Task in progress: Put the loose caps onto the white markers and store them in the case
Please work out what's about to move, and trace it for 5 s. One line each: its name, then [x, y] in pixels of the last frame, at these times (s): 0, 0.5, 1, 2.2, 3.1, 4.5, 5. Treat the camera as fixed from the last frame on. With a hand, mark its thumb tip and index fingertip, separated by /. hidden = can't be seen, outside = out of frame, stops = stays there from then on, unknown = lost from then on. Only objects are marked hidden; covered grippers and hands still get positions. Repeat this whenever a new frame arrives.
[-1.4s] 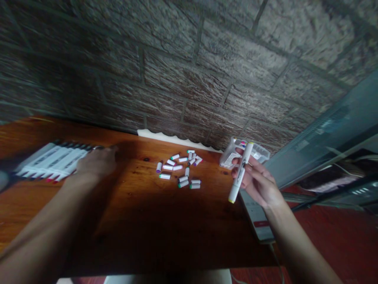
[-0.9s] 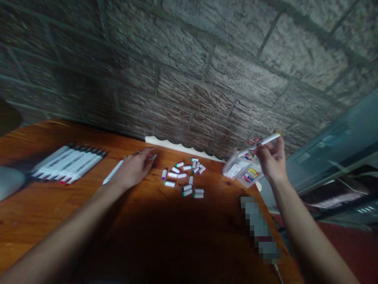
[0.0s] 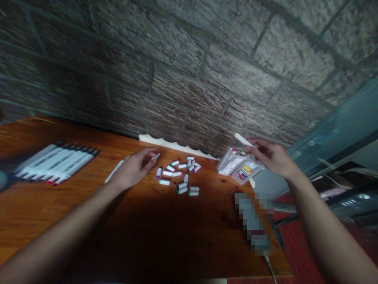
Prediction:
white marker with green ends: [151, 160] [157, 171] [160, 172] [206, 176] [216, 175] [214, 188] [208, 192]
white cap with green end: [182, 190] [182, 190] [182, 190] [182, 190] [184, 185] [179, 182] [180, 184]
left hand: [158, 160]/[158, 151] [160, 160]/[161, 150] [162, 163]/[164, 151] [182, 189]/[183, 183] [182, 188]/[184, 184] [182, 187]/[185, 183] [182, 187]/[187, 183]

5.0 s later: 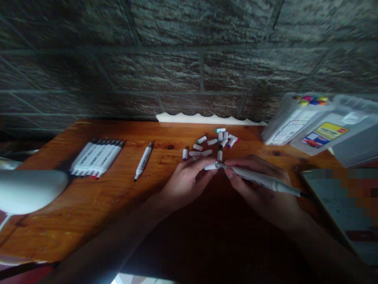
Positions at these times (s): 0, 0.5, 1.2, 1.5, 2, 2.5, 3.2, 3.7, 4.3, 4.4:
white marker with green ends: [262, 180] [280, 152] [265, 177] [266, 177] [263, 179] [268, 173] [262, 185] [282, 177] [287, 150] [282, 152]
left hand: [215, 170]/[221, 164] [217, 173]/[221, 168] [217, 173]/[221, 168] [219, 175]/[224, 170] [219, 177]/[222, 173] [220, 179]/[221, 172] [220, 179]/[223, 174] [220, 179]/[224, 176] [218, 178]/[222, 171] [218, 176]/[220, 169]
right hand: [229, 176]/[224, 168] [248, 152]/[246, 144] [230, 173]/[228, 165] [230, 173]/[229, 165] [237, 166]/[233, 158] [237, 166]/[234, 158] [238, 168]/[233, 160] [241, 170]/[239, 163] [258, 145]/[254, 147] [252, 148]/[249, 151]

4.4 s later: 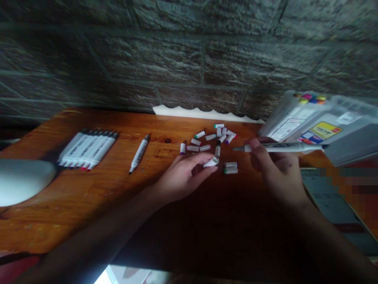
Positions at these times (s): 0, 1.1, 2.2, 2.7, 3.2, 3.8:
white marker with green ends: [280, 148] [216, 145] [237, 161] [244, 190] [235, 192] [229, 152]
white cap with green end: [211, 162] [206, 167] [210, 173] [214, 188] [209, 188] [198, 150]
white cap with green end: [231, 171] [229, 165] hidden hidden hidden [262, 152]
left hand: [215, 170]/[218, 163] [215, 170]/[219, 166] [218, 177]/[219, 177] [234, 201]/[221, 198] [233, 199]/[226, 185] [212, 157]/[211, 150]
right hand: [251, 143]/[247, 146] [226, 169]/[220, 166] [260, 148]/[257, 150] [274, 141]/[250, 167] [257, 150]/[245, 181] [247, 145]/[245, 150]

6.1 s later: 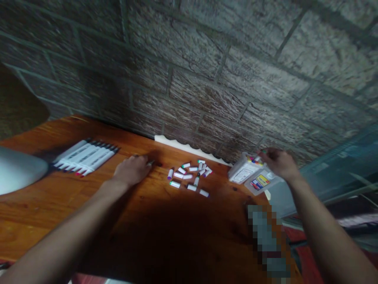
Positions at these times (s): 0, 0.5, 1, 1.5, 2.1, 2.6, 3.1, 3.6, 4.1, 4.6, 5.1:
white marker with teal ends: [145, 166] [181, 188] [186, 193] [189, 195] [189, 194] [189, 196] [189, 206] [197, 198] [217, 188] [218, 194] [216, 201]
white cap with purple end: [204, 193] [204, 193] [204, 193] [204, 193] [204, 192] [197, 198] [197, 191] [193, 186] [190, 192] [190, 188] [189, 193]
left hand: [153, 164]/[149, 166] [187, 177]/[186, 174] [189, 176]/[193, 178] [192, 181]/[194, 184] [190, 179]/[195, 181] [193, 190]/[199, 191] [194, 203]/[200, 201] [196, 187]/[193, 193] [195, 199]/[188, 191] [194, 194]/[194, 189] [194, 195]/[195, 191]
right hand: [258, 152]/[262, 158] [182, 200]/[177, 206] [192, 197]/[180, 211] [187, 205]/[180, 211] [201, 192]/[201, 190] [197, 195]/[195, 191] [200, 196]/[201, 191] [191, 209]/[191, 192] [214, 189]/[213, 187] [207, 194]/[208, 188] [201, 196]/[199, 192]

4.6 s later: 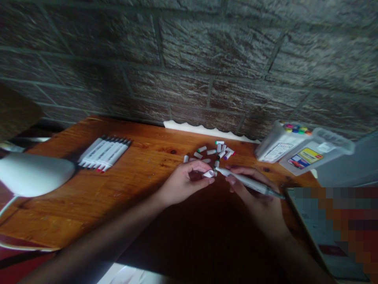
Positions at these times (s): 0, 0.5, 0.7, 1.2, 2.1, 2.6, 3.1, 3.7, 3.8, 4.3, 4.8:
white marker with teal ends: [246, 182] [244, 192] [267, 175] [250, 188] [265, 172] [252, 182] [235, 173] [198, 138] [199, 139] [226, 166] [224, 169]
white cap with purple end: [209, 174] [209, 180] [211, 180] [209, 176] [210, 176] [211, 181] [215, 182] [218, 182] stops
white cap with teal end: [217, 163] [217, 163] [217, 163] [217, 163] [217, 163] [217, 163] [217, 163] [218, 168] [222, 169] [253, 151] [245, 156]
left hand: [214, 182]/[213, 176] [214, 183]/[214, 178] [217, 186]/[216, 177] [215, 183]/[212, 176] [217, 184]/[217, 178] [217, 187]/[217, 179] [221, 187]/[222, 184] [199, 159]/[199, 145] [201, 160]/[202, 150] [219, 189]/[219, 183] [216, 186]/[218, 182]
right hand: [230, 181]/[230, 174] [222, 184]/[219, 180] [245, 168]/[244, 164] [230, 180]/[229, 174] [245, 166]/[247, 161] [234, 174]/[234, 180] [219, 177]/[218, 178] [219, 171]/[219, 168] [224, 172]/[223, 172] [250, 156]/[254, 146] [237, 161]/[238, 154]

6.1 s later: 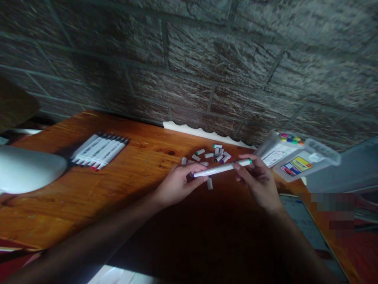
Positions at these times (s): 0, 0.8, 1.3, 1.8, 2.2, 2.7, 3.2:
white marker with teal ends: [221, 169] [243, 164] [241, 169] [253, 163] [245, 164] [226, 168] [215, 192]
white cap with teal end: [246, 163] [263, 157] [258, 157] [278, 156] [270, 156] [252, 169] hidden
white cap with teal end: [200, 152] [200, 152] [201, 151] [205, 166] [208, 173] [201, 166] [199, 193]
left hand: [206, 179]/[209, 173] [208, 177]/[211, 173] [202, 154]/[201, 154] [207, 170]/[210, 165] [212, 180]/[215, 173] [210, 174]/[211, 164] [214, 201]/[214, 199]
right hand: [235, 166]/[237, 159] [252, 154]/[249, 162] [250, 156]/[252, 150] [266, 153]/[271, 147] [254, 157]/[264, 149] [238, 162]/[240, 167] [217, 190]/[219, 200]

